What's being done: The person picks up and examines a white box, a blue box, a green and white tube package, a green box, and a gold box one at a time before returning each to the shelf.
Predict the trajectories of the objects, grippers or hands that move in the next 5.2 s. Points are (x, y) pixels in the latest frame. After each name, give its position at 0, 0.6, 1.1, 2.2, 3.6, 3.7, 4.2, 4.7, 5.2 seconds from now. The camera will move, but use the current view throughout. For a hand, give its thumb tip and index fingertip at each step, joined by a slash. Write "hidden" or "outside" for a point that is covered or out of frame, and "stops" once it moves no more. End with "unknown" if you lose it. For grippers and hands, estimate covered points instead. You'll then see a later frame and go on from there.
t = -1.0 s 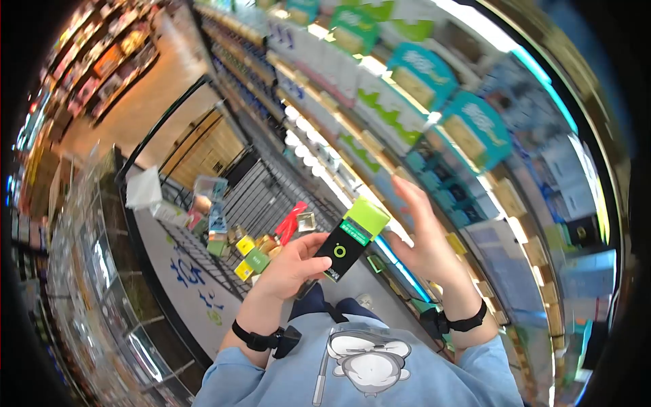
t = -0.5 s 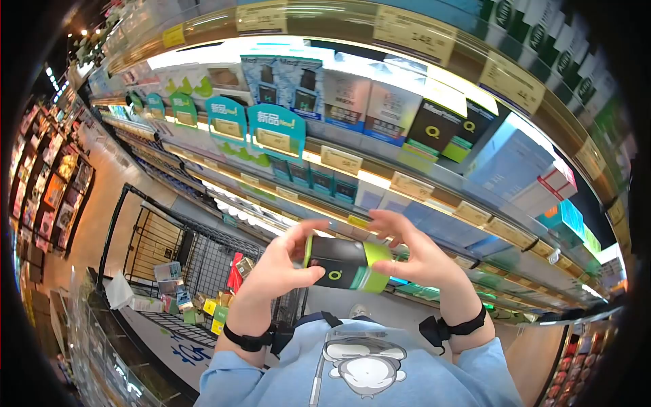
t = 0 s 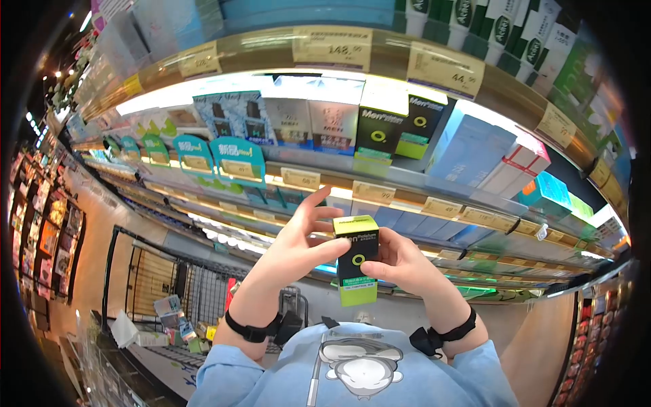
green and black Men box: (357, 259) (406, 236) (447, 153) (437, 127) (422, 141) (421, 143) (419, 148) (341, 171) hidden
left hand: (347, 245)/(327, 192) (379, 267)/(381, 213) (376, 146)/(399, 100) (396, 168)/(403, 102) (412, 121)/(421, 106) (412, 121)/(420, 107) (408, 126)/(421, 106) (311, 282)/(311, 276) (201, 346)/(198, 345)
right hand: (360, 269)/(357, 240) (416, 268)/(417, 209) (458, 186)/(467, 137) (443, 159)/(452, 131) (435, 131)/(434, 112) (432, 131)/(432, 113) (428, 135)/(432, 113) (333, 254)/(319, 252) (215, 293)/(214, 290)

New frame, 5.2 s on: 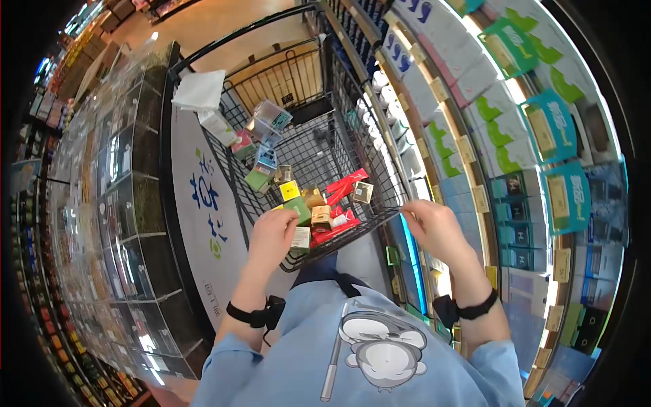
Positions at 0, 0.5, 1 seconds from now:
gold box: (362, 191) (355, 195) (348, 169)
left hand: (301, 223)/(300, 218) (271, 214)/(270, 204) (320, 181)/(319, 171)
right hand: (406, 216)/(407, 211) (359, 203)/(361, 179) (361, 192)/(356, 155)

